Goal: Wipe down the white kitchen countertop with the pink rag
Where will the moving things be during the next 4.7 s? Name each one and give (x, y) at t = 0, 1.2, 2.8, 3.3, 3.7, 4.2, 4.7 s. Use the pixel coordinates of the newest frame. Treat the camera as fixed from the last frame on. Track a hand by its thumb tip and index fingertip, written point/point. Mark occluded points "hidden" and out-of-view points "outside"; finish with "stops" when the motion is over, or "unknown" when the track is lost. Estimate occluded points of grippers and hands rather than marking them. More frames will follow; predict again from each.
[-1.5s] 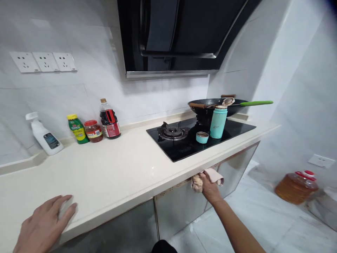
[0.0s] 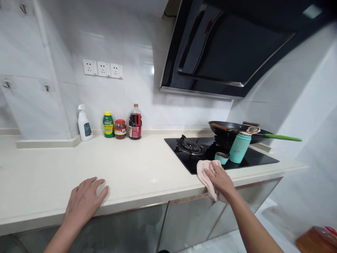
pink rag: (207, 176) (220, 183) (148, 142) (111, 169) (154, 146) (168, 177) (136, 169)
right hand: (204, 173)/(206, 165) (219, 175)/(217, 170) (148, 143)/(149, 141) (114, 172)/(109, 166) (154, 147)/(153, 145) (173, 182)/(169, 172) (128, 177)/(131, 166)

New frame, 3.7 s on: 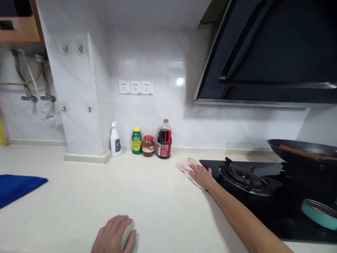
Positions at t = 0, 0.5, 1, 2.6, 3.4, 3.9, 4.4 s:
pink rag: (190, 169) (218, 226) (170, 203) outside (199, 178) (144, 168) (100, 180)
right hand: (190, 171)/(188, 167) (229, 240)/(218, 217) (161, 214)/(164, 196) outside (193, 181)/(195, 176) (140, 170)/(142, 165) (91, 185)/(95, 178)

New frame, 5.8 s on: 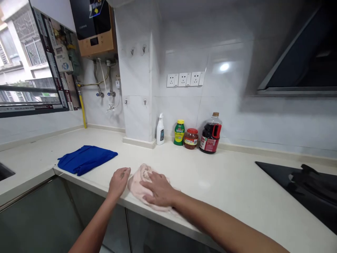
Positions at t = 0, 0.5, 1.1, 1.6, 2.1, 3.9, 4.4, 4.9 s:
pink rag: (144, 186) (151, 206) (291, 241) (178, 197) (172, 211) (217, 228) outside outside
left hand: (129, 169)/(129, 170) (132, 173)/(132, 176) (134, 175)/(133, 177) (132, 174)/(132, 175) (132, 173)/(131, 174) unknown
right hand: (144, 200)/(140, 184) (158, 225)/(151, 204) outside/(294, 236) (175, 211)/(174, 192) (175, 219)/(171, 210) (229, 243)/(222, 238) outside outside

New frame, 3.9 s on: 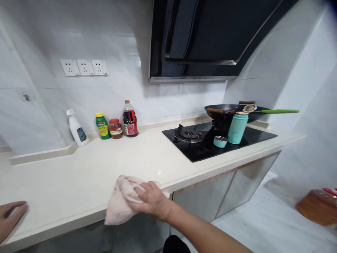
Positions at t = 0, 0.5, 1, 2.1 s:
pink rag: (125, 199) (208, 165) (206, 166) (43, 228)
right hand: (134, 203)/(127, 204) (212, 171)/(212, 167) (212, 174)/(209, 167) outside/(40, 231)

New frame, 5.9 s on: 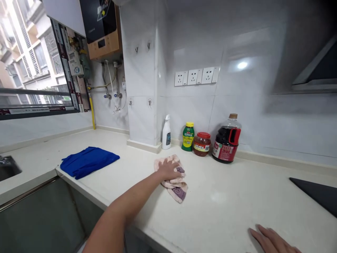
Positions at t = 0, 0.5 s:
pink rag: (174, 177) (129, 208)
left hand: (182, 176)/(178, 166) (128, 211)/(141, 197)

